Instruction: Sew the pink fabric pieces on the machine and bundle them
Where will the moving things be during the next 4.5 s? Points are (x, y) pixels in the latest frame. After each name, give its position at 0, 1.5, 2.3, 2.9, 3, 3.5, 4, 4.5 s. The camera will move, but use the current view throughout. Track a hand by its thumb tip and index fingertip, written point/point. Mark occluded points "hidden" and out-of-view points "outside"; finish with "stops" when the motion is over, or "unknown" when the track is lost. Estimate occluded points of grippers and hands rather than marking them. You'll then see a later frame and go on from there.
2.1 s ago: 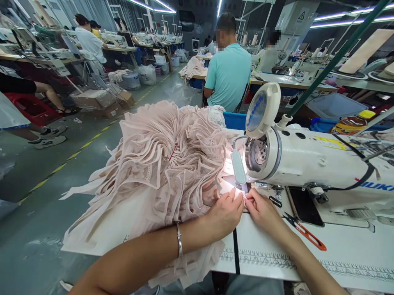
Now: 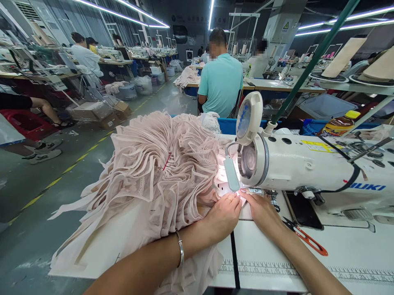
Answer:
left hand: (235, 207)/(242, 202) (231, 201)/(230, 202) (233, 204)/(234, 206) (232, 205)/(235, 205) (230, 204)/(235, 204) (232, 205)/(232, 209) stops
right hand: (253, 200)/(237, 191) (243, 203)/(237, 197) (248, 204)/(241, 201) (244, 203)/(243, 209) (245, 202)/(243, 207) (242, 204)/(242, 209) (247, 203)/(244, 205) (253, 209)/(240, 206)

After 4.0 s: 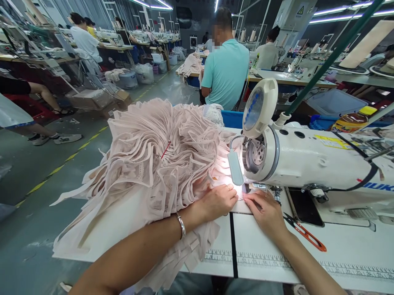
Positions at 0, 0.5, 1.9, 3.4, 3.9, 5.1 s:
left hand: (235, 198)/(233, 200) (233, 198)/(232, 201) (230, 193)/(233, 194) (233, 187)/(235, 180) stops
right hand: (249, 198)/(245, 199) (255, 203)/(241, 200) (254, 201)/(239, 195) (256, 197)/(240, 189) (256, 195)/(239, 184) (255, 198)/(238, 184)

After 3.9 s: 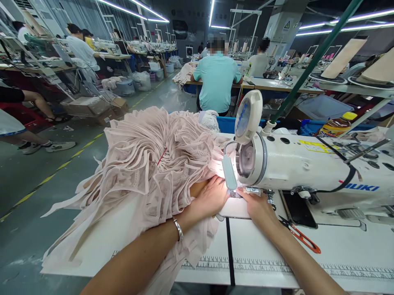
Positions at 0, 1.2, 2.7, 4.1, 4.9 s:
left hand: (228, 192)/(230, 187) (227, 192)/(230, 187) (209, 220)/(219, 213) (209, 201)/(214, 201) (225, 207)/(228, 204)
right hand: (252, 198)/(235, 188) (251, 202)/(234, 188) (235, 212)/(241, 214) (245, 204)/(240, 204) (255, 202)/(248, 199)

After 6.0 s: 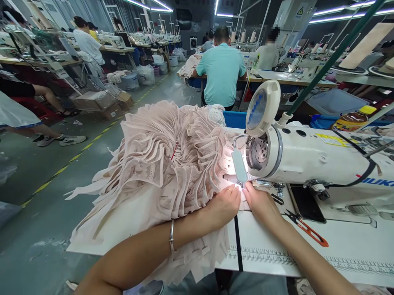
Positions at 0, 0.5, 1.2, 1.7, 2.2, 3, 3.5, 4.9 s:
left hand: (233, 196)/(238, 195) (238, 207)/(244, 197) (233, 197)/(235, 201) (243, 203)/(245, 201) (241, 201)/(246, 195) (239, 197)/(243, 194) (232, 193)/(233, 197) (238, 195)/(235, 199)
right hand: (247, 191)/(246, 192) (250, 194)/(247, 197) (247, 198)/(242, 191) (255, 194)/(243, 186) (256, 195)/(241, 185) (254, 193)/(242, 187) (258, 195)/(242, 188) (252, 193)/(248, 198)

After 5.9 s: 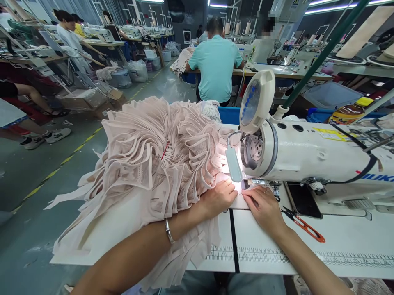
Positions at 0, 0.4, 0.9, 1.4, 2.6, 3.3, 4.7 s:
left hand: (233, 194)/(231, 197) (233, 195)/(232, 198) (230, 192)/(232, 195) (229, 192)/(235, 193) (227, 189)/(228, 196) (226, 178)/(228, 181) (225, 180)/(227, 183)
right hand: (247, 193)/(243, 195) (248, 194)/(243, 195) (252, 197)/(239, 197) (252, 197)/(239, 196) (255, 194)/(239, 184) (255, 194)/(241, 189) (255, 194)/(238, 180)

